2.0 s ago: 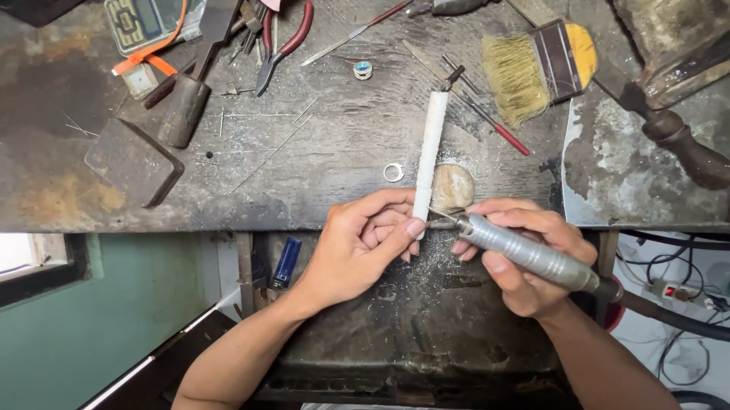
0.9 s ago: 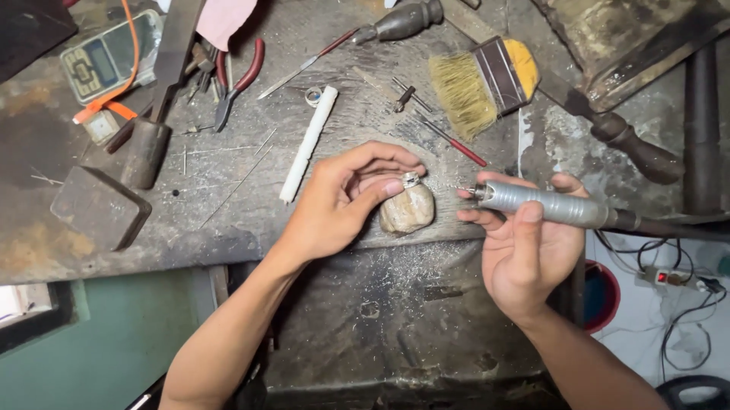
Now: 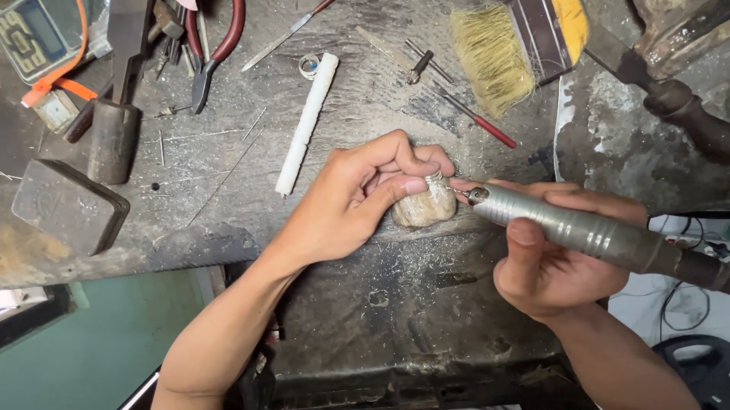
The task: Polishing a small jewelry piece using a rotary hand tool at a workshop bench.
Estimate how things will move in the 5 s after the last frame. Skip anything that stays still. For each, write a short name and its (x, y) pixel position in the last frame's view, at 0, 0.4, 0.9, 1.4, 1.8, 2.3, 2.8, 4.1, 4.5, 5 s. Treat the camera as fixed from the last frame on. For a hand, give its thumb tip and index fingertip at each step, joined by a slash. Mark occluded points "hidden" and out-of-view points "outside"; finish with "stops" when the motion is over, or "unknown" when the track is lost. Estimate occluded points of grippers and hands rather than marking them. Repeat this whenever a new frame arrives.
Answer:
right hand: (520, 221)/(562, 191) (520, 216)/(560, 193) (521, 216)/(559, 191) (508, 212)/(552, 186) (494, 211)/(537, 187) (493, 214)/(530, 187) (483, 214)/(526, 187) (481, 215)/(517, 186) (494, 215)/(534, 187) (482, 217)/(522, 186)

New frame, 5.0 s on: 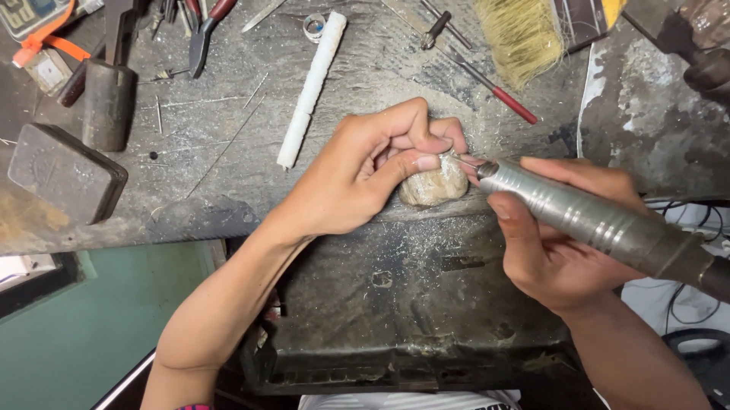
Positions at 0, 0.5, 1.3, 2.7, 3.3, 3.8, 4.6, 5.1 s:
silver rotary tool handpiece: (586, 216) (584, 223) (586, 219) (602, 210) (594, 209) (592, 208) (591, 208) (587, 211)
left hand: (441, 153)/(414, 163) (440, 155)/(415, 165) (435, 154)/(411, 164) (442, 160)/(430, 166) (439, 155)/(415, 165) stops
right hand: (498, 196)/(543, 164) (492, 196)/(533, 166) (507, 198)/(547, 165) (537, 202)/(570, 169) (532, 192)/(561, 168) (523, 192)/(558, 160) (509, 185)/(547, 156) (512, 188)/(553, 162)

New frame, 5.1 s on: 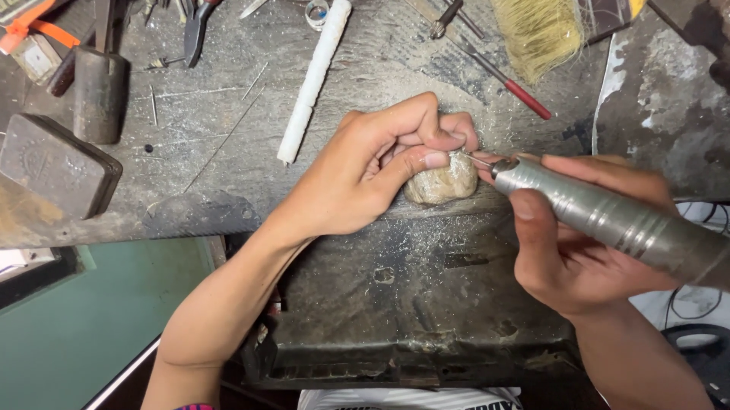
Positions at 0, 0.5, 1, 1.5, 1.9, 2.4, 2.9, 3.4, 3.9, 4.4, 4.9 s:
silver rotary tool handpiece: (602, 214) (609, 211) (607, 213) (604, 219) (650, 180) outside (546, 5) (619, 198) (611, 204) (599, 219) (601, 216)
plain silver ring: (456, 153) (456, 153) (455, 153) (460, 154) (455, 146) (437, 147) (439, 150) (453, 148) stops
left hand: (447, 151)/(426, 161) (449, 151)/(418, 165) (448, 154)/(420, 164) (454, 154)/(425, 164) (444, 151)/(443, 156) (425, 152)/(419, 152) (430, 158)/(436, 144) (446, 155)/(428, 159) (448, 149)/(423, 162) (446, 153)/(427, 160) (450, 155)/(422, 162)
right hand: (523, 188)/(568, 162) (510, 183)/(557, 159) (506, 184)/(546, 160) (505, 194)/(548, 158) (587, 174)/(621, 140) (420, 18)/outside (457, 20)/outside (543, 183)/(571, 155) (527, 188)/(560, 153) (495, 192)/(538, 160) (494, 190)/(534, 162)

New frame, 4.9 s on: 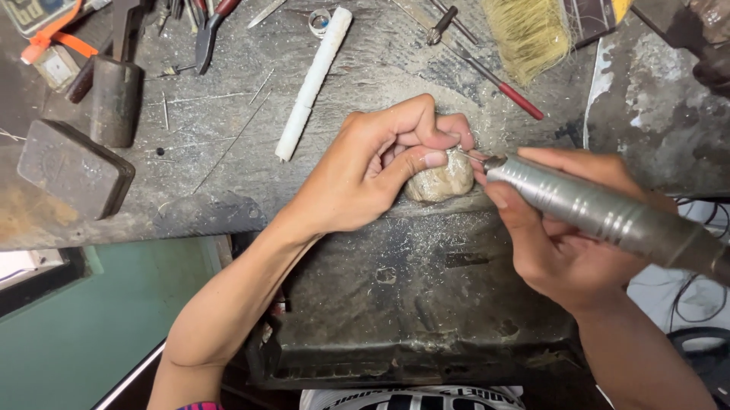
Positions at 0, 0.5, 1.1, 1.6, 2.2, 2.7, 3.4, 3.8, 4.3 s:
silver rotary tool handpiece: (593, 210) (597, 204) (593, 200) (609, 214) (616, 205) (608, 195) stops
plain silver ring: (453, 151) (452, 150) (450, 150) (452, 151) (435, 117) (434, 118) (440, 130) (440, 127) (438, 124)
left hand: (448, 153)/(422, 160) (444, 150)/(420, 159) (446, 148)/(415, 159) (442, 151)/(431, 157) (427, 127)/(442, 98) (423, 119)/(436, 101) (436, 138)/(451, 113) (433, 133)/(448, 106) (431, 129)/(444, 105)
right hand: (492, 187)/(529, 159) (508, 184)/(535, 157) (490, 176)/(529, 150) (518, 194)/(546, 166) (538, 188)/(565, 150) (529, 176)/(548, 141) (527, 173)/(540, 141) stops

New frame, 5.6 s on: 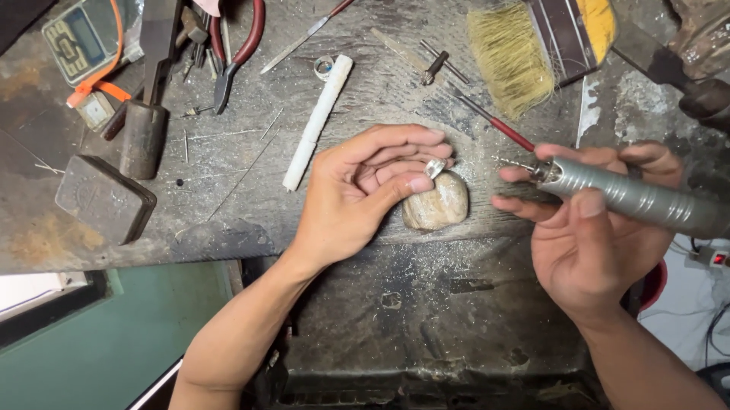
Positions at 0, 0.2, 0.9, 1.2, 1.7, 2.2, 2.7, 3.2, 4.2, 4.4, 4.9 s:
silver rotary tool handpiece: (633, 197) (633, 197) (616, 200) (597, 216) (593, 214) (583, 232) (582, 231) (578, 227) (615, 215) (611, 216) (602, 214)
plain silver ring: (435, 169) (437, 172) (439, 177) (446, 184) (447, 183) (450, 184) (448, 186) (450, 185) (438, 175) (427, 165) (396, 158)
left hand: (433, 184)/(436, 136) (437, 191)/(436, 130) (442, 193)/(443, 150) (436, 191)/(443, 180) (441, 189)/(427, 194) (438, 187)/(427, 196) (442, 188)/(421, 198) (443, 191)/(422, 201) (430, 185)/(428, 174) (415, 169)/(421, 157) (433, 281)/(424, 243)
right hand: (582, 195)/(631, 154) (594, 194)/(632, 156) (576, 202)/(613, 164) (541, 208)/(565, 182) (528, 204)/(564, 176) (501, 216)/(532, 188) (494, 211)/(527, 183) (496, 214)/(528, 184) (548, 199)/(576, 171) (540, 200)/(569, 172) (543, 198)/(568, 174)

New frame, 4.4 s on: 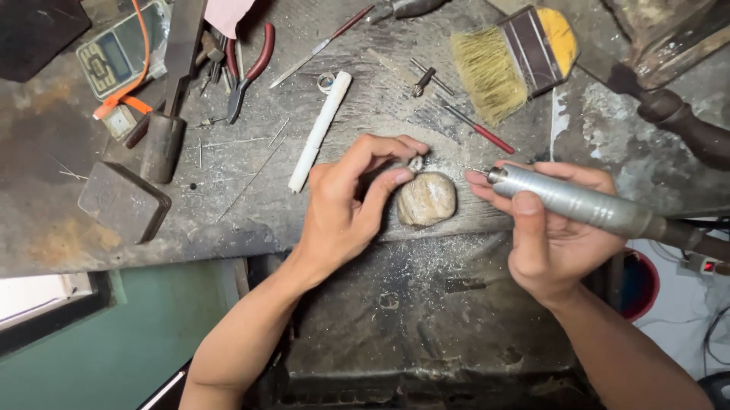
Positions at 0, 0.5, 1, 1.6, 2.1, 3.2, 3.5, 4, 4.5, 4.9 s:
silver rotary tool handpiece: (574, 202) (567, 201) (568, 213) (555, 242) (571, 225) (554, 203) (554, 206) stops
white wax candle stick: (319, 131) (319, 131) (327, 132) (423, 208) (317, 133) (311, 129) stops
plain silver ring: (416, 164) (389, 159) (389, 159) (389, 159) (389, 159) (432, 175) stops
left hand: (405, 166)/(410, 155) (422, 262)/(414, 227) (319, 157)/(310, 149) (406, 235)/(414, 228) (316, 164)/(295, 126) (422, 176)/(417, 184) stops
right hand: (514, 190)/(538, 166) (516, 189)/(538, 168) (515, 201)/(537, 177) (502, 241)/(520, 208) (521, 220)/(537, 193) (512, 203)/(547, 178) (512, 200)/(550, 180) (515, 202)/(550, 185) (510, 204)/(549, 187) (508, 204)/(551, 187)

